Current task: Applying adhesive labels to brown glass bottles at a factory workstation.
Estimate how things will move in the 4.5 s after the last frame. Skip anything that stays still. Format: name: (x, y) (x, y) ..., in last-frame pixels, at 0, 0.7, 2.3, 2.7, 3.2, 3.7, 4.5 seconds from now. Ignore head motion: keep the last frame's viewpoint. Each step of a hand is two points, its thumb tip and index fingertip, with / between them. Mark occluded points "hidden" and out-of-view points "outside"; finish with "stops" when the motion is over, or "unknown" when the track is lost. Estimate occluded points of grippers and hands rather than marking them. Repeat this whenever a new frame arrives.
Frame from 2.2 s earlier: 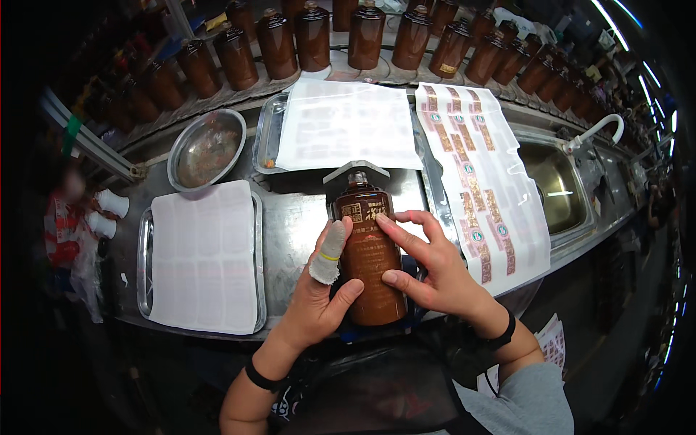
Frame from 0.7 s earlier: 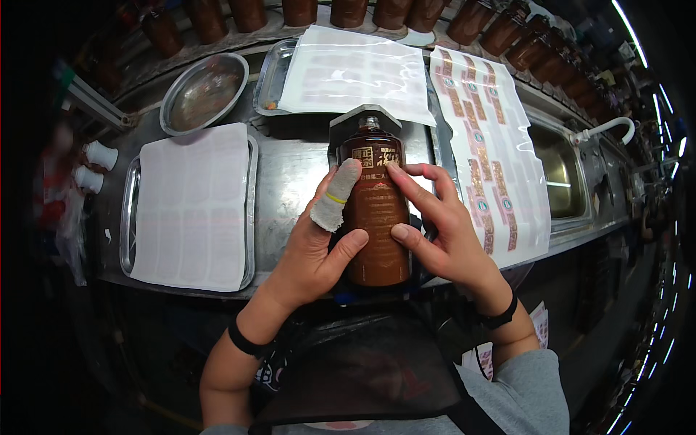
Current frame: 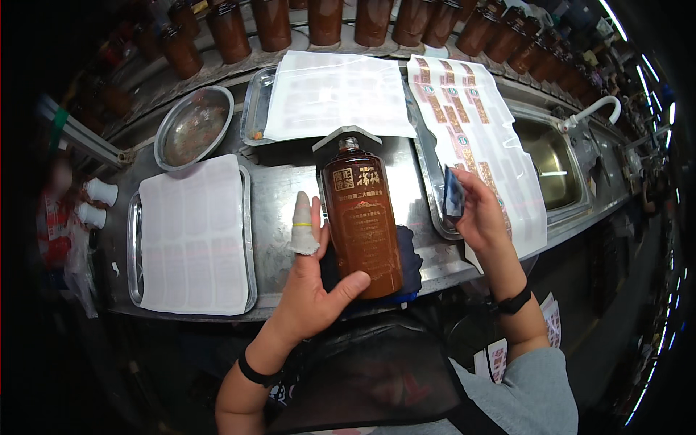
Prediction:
dark blue squeegee card: (452, 196) (372, 190) (393, 280) (395, 316) (379, 266) (378, 179) (407, 236)
left hand: (364, 275)/(303, 198) (378, 283)/(317, 205) (356, 264)/(332, 202) (359, 256)/(336, 197) (340, 237)/(332, 191) (327, 220)/(322, 190) (310, 182)/(315, 169)
right hand: (460, 172)/(446, 168) (364, 195)/(366, 178) (394, 241)/(391, 229) (405, 300)/(400, 294) (400, 277)/(396, 265) (374, 178)/(381, 164) (404, 261)/(401, 256)

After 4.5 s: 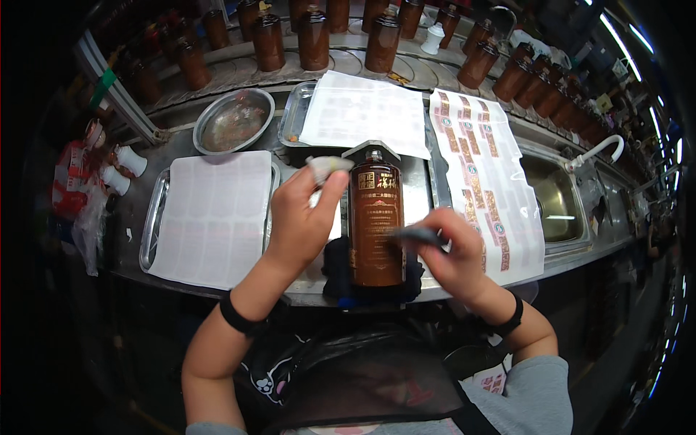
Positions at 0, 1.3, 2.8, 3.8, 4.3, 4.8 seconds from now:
dark blue squeegee card: (414, 235) hidden hidden (444, 203) (444, 196) (442, 194)
left hand: (341, 177)/(346, 170) (182, 423)/(179, 429) (140, 368)/(128, 364) (411, 154)/(410, 145) stops
right hand: (410, 257)/(408, 251) (268, 347)/(228, 340) (312, 348)/(308, 338) (426, 167)/(421, 169) (425, 160)/(418, 158) (424, 157)/(415, 156)

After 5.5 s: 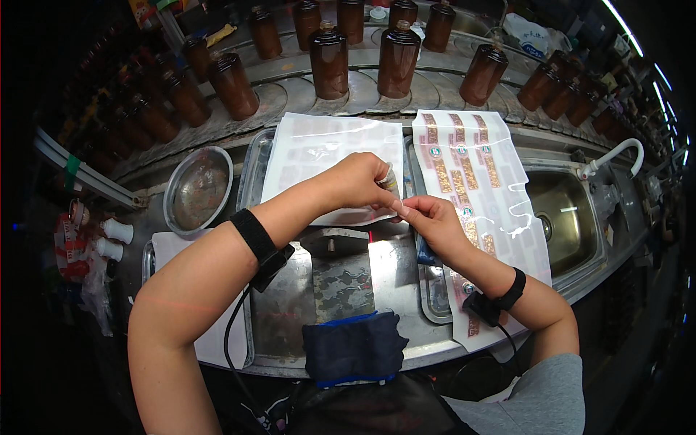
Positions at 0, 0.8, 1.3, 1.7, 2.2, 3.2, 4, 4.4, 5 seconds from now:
white cover sheet: (335, 156) (331, 156) (331, 155) (331, 156) (323, 144) (216, 268) (267, 297) (269, 287) (265, 280)
white cover sheet: (209, 302) (209, 302) (209, 302) (209, 302) (209, 302) (209, 302) (198, 294) (197, 292) (191, 285)
left hand: (391, 207)/(389, 200) (387, 208)/(387, 200) (391, 207)/(387, 197) (379, 190)/(375, 190) (287, 117)/(286, 120) (191, 321)/(190, 296) (232, 359)/(228, 348) (226, 354)/(226, 342) (197, 321)/(192, 315)
right hand: (399, 209)/(392, 207) (407, 203)/(397, 211) (403, 201)/(396, 210) (403, 204)/(398, 215) (404, 212)/(406, 226) (299, 254)/(293, 235) (327, 325)/(322, 298) (329, 315)/(325, 291) (328, 305)/(321, 284)

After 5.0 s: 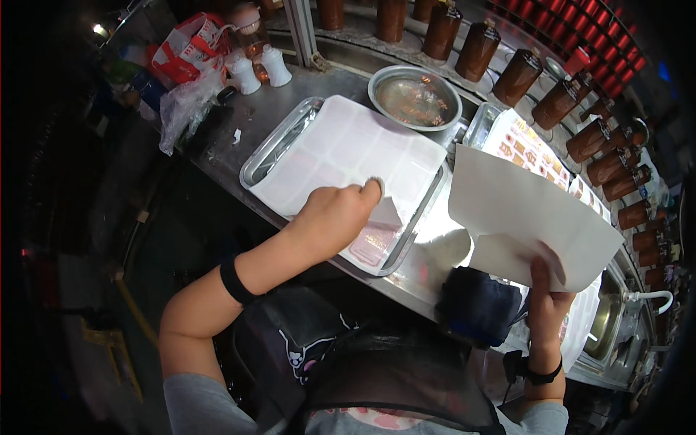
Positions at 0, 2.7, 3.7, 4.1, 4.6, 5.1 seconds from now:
white cover sheet: (527, 220) (498, 365) hidden hidden hidden hidden
plain brown glass bottle: hidden (581, 135) (523, 78) (523, 134) (533, 296) (540, 275)
left hand: (360, 206)/(358, 197) (473, 277)/(513, 243) (546, 73)/(528, 46) (582, 99)/(564, 72) (532, 278)/(518, 237) (519, 292)/(503, 232)
right hand: (537, 262)/(539, 246) (521, 387)/(520, 382) (584, 306)/(594, 298) (540, 295)/(563, 273) (483, 337)/(535, 295) (486, 331)/(532, 284)

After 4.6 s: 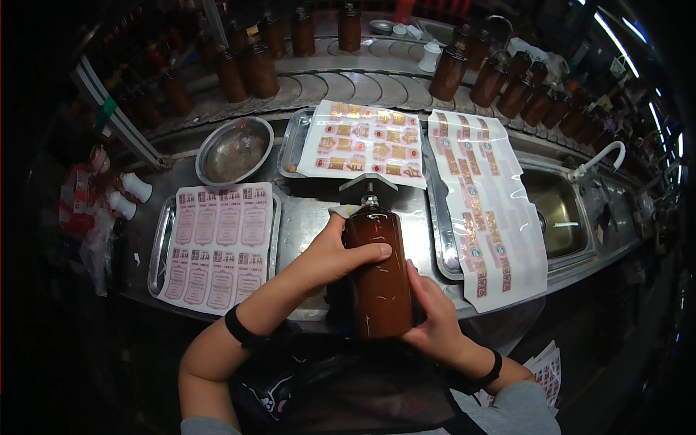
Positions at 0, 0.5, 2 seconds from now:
plain brown glass bottle: (377, 272) (374, 247) (363, 243)
gold and pink label: (393, 119) (393, 119) (407, 141)
left hand: (388, 249)/(368, 215) (388, 268)/(349, 220) (378, 280)/(350, 233)
right hand: (388, 325)/(411, 260) (393, 317)/(409, 249) (436, 141)/(445, 139)

